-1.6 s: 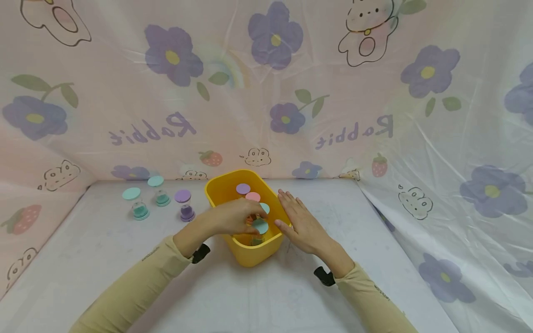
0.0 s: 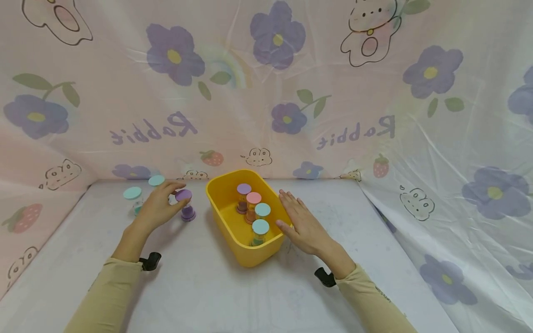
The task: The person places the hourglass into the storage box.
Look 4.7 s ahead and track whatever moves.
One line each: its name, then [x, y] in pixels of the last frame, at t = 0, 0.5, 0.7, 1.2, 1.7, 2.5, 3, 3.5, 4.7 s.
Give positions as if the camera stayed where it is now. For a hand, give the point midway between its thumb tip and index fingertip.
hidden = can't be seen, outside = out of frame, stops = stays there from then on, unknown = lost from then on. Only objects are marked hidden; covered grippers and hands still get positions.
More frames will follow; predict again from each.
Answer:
purple hourglass: [186, 205] [186, 206] [186, 206] [186, 197] [188, 187] [209, 184] [231, 193] [243, 211] [245, 227]
left hand: [187, 193] [188, 197] [188, 197] [187, 188] [187, 176] [213, 172] [236, 182] [250, 203] [250, 223]

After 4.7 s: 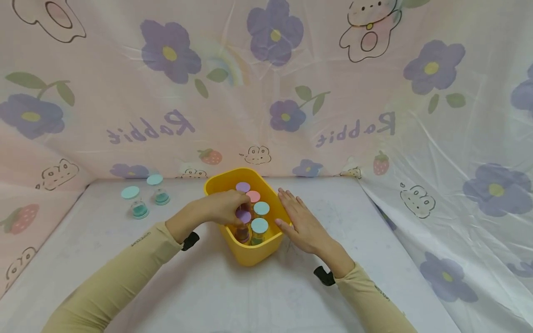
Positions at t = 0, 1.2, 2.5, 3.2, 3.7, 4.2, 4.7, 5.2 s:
teal hourglass: [135, 202] [135, 202] [135, 202] [135, 202] [136, 201] [147, 190] [177, 179] [215, 179]
left hand: [248, 222] [221, 187] [133, 187] [130, 191] [132, 190] [144, 177] [176, 166] [218, 166]

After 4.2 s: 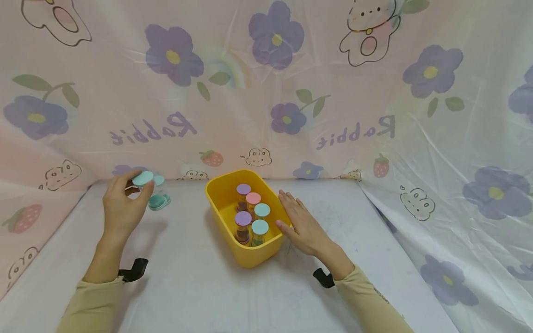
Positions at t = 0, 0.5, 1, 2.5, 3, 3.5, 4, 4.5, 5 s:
teal hourglass: [149, 191] [179, 180] [217, 180] [233, 212] stops
left hand: [147, 178] [178, 167] [219, 168] [237, 204] [237, 207] [234, 192] [206, 171] [164, 171] [157, 178]

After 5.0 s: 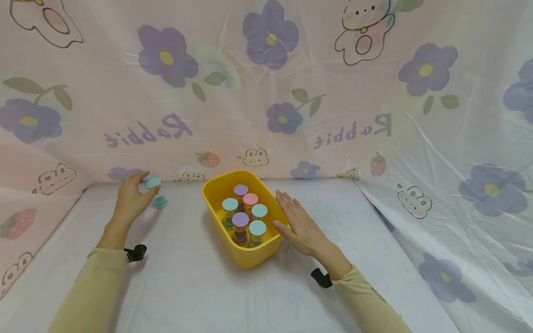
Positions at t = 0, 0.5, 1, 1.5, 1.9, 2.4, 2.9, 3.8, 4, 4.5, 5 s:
teal hourglass: [156, 192] [156, 193] [156, 192] [159, 187] [164, 181] [177, 173] [200, 172] [220, 185] [219, 188] [221, 197] [223, 203]
left hand: [153, 180] [153, 182] [153, 183] [157, 177] [162, 170] [175, 161] [199, 160] [223, 178] [224, 180] [224, 189] [223, 195]

